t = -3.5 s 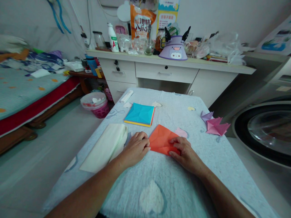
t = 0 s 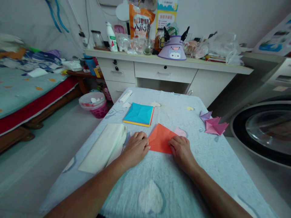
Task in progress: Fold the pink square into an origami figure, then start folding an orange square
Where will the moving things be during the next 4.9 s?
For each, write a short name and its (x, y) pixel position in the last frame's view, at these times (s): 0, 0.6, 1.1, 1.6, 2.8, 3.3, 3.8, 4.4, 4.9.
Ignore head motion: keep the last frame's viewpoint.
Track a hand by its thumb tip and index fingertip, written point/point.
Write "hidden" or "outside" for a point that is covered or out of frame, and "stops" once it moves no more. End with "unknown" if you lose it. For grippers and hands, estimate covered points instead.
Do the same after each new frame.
left hand: (148, 146)/(147, 148) (146, 146)/(146, 148) (154, 149)/(153, 146) (150, 148)/(151, 145) (140, 147)/(149, 145) (153, 148)/(148, 144) (154, 149)/(149, 144) (151, 149)/(148, 140) (151, 149)/(148, 145)
right hand: (172, 145)/(168, 147) (162, 148)/(168, 146) (160, 148)/(167, 144) (160, 148)/(168, 143) (179, 153)/(177, 136) (176, 151)/(178, 132) (162, 148)/(171, 129) (172, 152)/(178, 129) (178, 149)/(178, 130)

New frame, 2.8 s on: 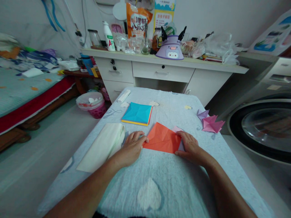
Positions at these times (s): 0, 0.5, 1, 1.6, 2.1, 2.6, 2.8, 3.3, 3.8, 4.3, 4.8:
orange origami paper square: (162, 139) (162, 138) (161, 138) (162, 139) (162, 139) (164, 135) (165, 135) (164, 132) (165, 130) (164, 132) (162, 134)
left hand: (139, 146)/(147, 144) (151, 147)/(147, 143) (153, 148)/(147, 143) (149, 148)/(147, 139) (149, 148)/(147, 144) (146, 137)/(145, 138) (141, 132)/(141, 131) (149, 144)/(157, 134) (150, 146)/(154, 148) (148, 144)/(152, 146) (147, 144)/(150, 146)
right hand: (177, 151)/(175, 135) (174, 149)/(176, 130) (160, 147)/(169, 127) (170, 151)/(176, 127) (176, 148)/(176, 129) (175, 138)/(174, 140) (174, 139)/(173, 140) (174, 138)/(170, 136) (179, 140)/(173, 133) (178, 145)/(170, 136) (174, 148)/(168, 142)

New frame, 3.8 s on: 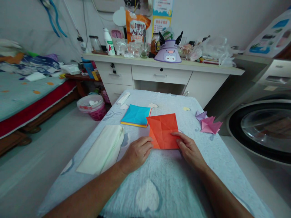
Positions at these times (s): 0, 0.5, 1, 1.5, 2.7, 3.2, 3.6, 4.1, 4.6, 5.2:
orange origami paper square: (163, 131) (162, 133) (161, 136) stops
left hand: (149, 148)/(153, 150) (146, 145)/(150, 148) (146, 146)/(149, 148) (145, 145)/(146, 147) stops
right hand: (177, 141)/(171, 134) (177, 147)/(168, 137) (173, 149)/(167, 144) (173, 154)/(168, 153) (166, 151)/(159, 150) (167, 146)/(166, 148) (167, 145)/(170, 150) (167, 147)/(172, 151) (167, 148)/(172, 151) (169, 145)/(172, 149)

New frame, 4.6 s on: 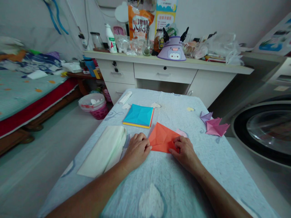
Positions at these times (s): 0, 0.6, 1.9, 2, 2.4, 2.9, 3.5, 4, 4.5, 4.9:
left hand: (149, 147)/(148, 149) (149, 147)/(148, 149) (148, 147)/(146, 149) (148, 147)/(146, 149) (146, 147)/(145, 149) (143, 147)/(146, 147) (154, 154)/(160, 155) (154, 156)/(156, 157) (157, 150)/(154, 146) (152, 148)/(154, 135)
right hand: (170, 149)/(176, 153) (173, 146)/(176, 151) (173, 145)/(176, 149) (173, 145)/(175, 149) (174, 145)/(174, 143) (171, 146)/(167, 147) (165, 148)/(167, 146) (167, 147)/(168, 146) (161, 148)/(169, 139) (162, 148)/(170, 136)

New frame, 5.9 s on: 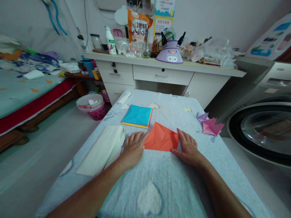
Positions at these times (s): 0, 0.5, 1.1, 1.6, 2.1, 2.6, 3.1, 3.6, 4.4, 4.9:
left hand: (141, 146)/(148, 134) (146, 143)/(146, 140) (146, 143)/(145, 145) (142, 137)/(145, 132) (145, 144)/(151, 134) (155, 154)/(159, 153) (151, 151)/(153, 154) (148, 148)/(151, 153) stops
right hand: (172, 148)/(177, 129) (176, 146)/(179, 130) (178, 138)/(175, 134) (178, 140)/(173, 139) (177, 141)/(172, 133) (177, 141)/(172, 139) (180, 143)/(175, 142) (176, 147)/(169, 137) (172, 152)/(166, 152) (171, 150)/(168, 152)

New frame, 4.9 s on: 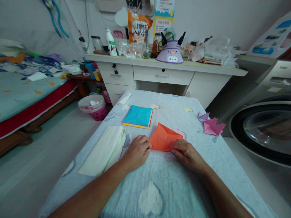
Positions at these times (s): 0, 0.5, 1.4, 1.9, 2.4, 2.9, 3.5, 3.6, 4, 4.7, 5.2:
left hand: (150, 148)/(151, 151) (150, 149)/(150, 151) (150, 149)/(149, 151) (150, 147)/(149, 149) (149, 147)/(148, 149) (148, 147)/(153, 143) (153, 152)/(158, 151) (152, 152)/(157, 152) (154, 149)/(153, 150) (147, 147)/(148, 140) (144, 147)/(150, 139)
right hand: (172, 150)/(169, 152) (172, 147)/(171, 149) (172, 148)/(173, 152) (172, 146)/(176, 151) (174, 145)/(177, 150) (174, 145)/(177, 149) (173, 146)/(168, 147) (171, 147)/(167, 148) (162, 147)/(166, 146) (161, 147)/(166, 143) (167, 147)/(172, 138)

